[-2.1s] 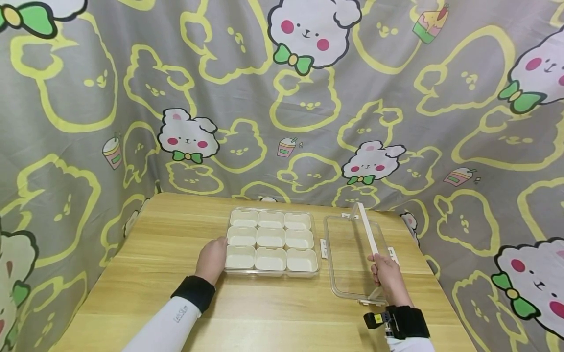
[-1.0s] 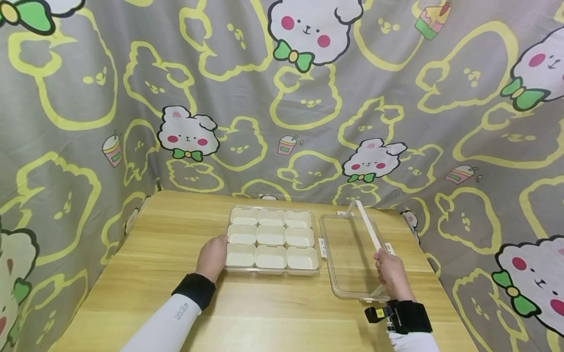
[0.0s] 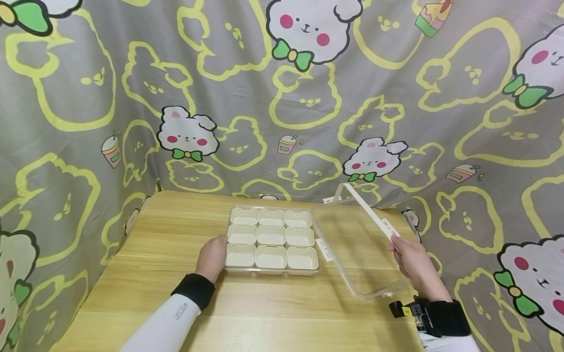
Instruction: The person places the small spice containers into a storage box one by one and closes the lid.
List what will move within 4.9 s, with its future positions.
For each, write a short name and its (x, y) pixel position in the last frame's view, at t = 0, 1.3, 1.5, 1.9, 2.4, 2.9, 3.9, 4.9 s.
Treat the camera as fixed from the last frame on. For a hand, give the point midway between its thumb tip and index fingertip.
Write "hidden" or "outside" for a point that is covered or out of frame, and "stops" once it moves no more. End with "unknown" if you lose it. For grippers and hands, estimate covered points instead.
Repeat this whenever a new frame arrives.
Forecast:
clear lid with white handles and latches: (357, 245) (311, 237) (307, 238) (294, 236) (283, 234) (276, 235) stops
left hand: (225, 242) (226, 241) (226, 241) (221, 238) (219, 225) (217, 219) (222, 215) (222, 220)
right hand: (393, 244) (354, 224) (348, 221) (337, 218) (325, 213) (315, 212) (308, 210) (307, 214)

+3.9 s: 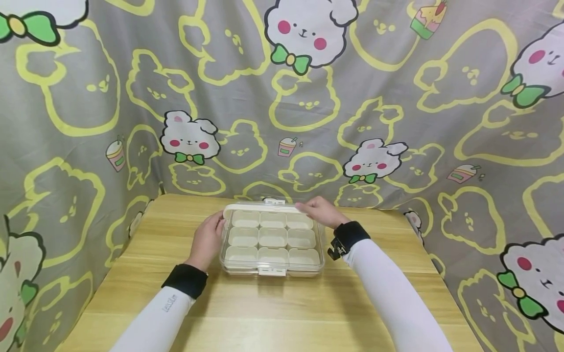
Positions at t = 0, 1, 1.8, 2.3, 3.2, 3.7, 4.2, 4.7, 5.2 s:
left hand: (223, 217) (224, 222) (222, 226) (222, 227) (221, 231) stops
right hand: (307, 211) (307, 216) (306, 215) (307, 215) (307, 216) (306, 216) (305, 214) (305, 215) (305, 226)

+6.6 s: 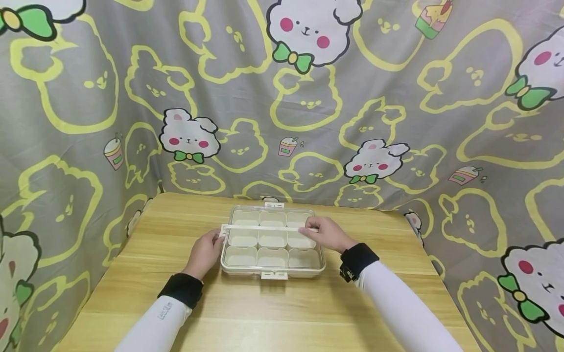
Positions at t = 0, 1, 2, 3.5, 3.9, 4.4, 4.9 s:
left hand: (219, 235) (220, 235) (220, 230) (228, 228) stops
right hand: (305, 234) (303, 206) (307, 219) (310, 227) stops

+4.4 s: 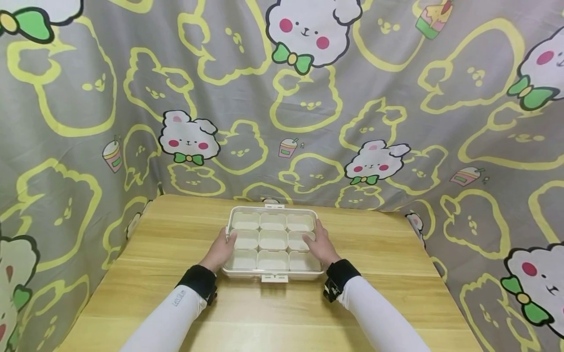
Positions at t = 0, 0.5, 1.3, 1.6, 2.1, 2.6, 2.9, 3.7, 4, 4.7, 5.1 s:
left hand: (231, 231) (231, 231) (231, 258) (229, 259) (224, 254) (230, 235) (234, 228) (248, 218) (249, 217) (247, 221) (251, 230)
right hand: (312, 228) (312, 228) (306, 215) (307, 215) (313, 224) (327, 240) (327, 252) (314, 282) (314, 284) (317, 250) (309, 231)

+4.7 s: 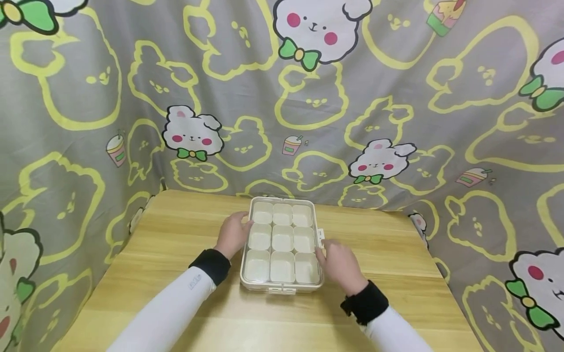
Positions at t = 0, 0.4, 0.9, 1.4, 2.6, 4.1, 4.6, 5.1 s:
left hand: (250, 218) (254, 227) (253, 226) (252, 226) (252, 226) (247, 234) (248, 264) (249, 269)
right hand: (320, 248) (312, 229) (311, 228) (310, 229) (307, 229) (313, 221) (304, 206) (302, 207)

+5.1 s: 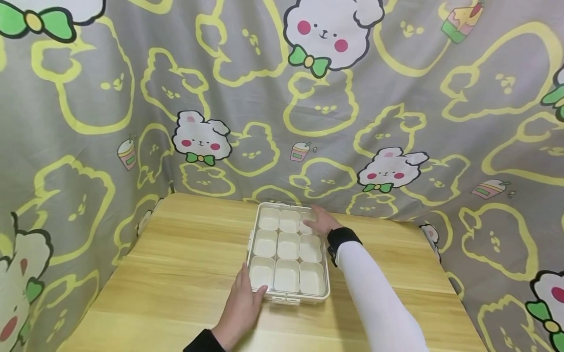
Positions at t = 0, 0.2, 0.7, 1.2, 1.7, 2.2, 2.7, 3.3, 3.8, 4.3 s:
left hand: (254, 276) (254, 276) (251, 269) (243, 254) (245, 239) (253, 228) (252, 222) (249, 224) (248, 255) (248, 252)
right hand: (309, 214) (312, 215) (323, 222) (333, 237) (339, 254) (354, 263) (351, 274) (346, 272) (346, 266) (346, 262)

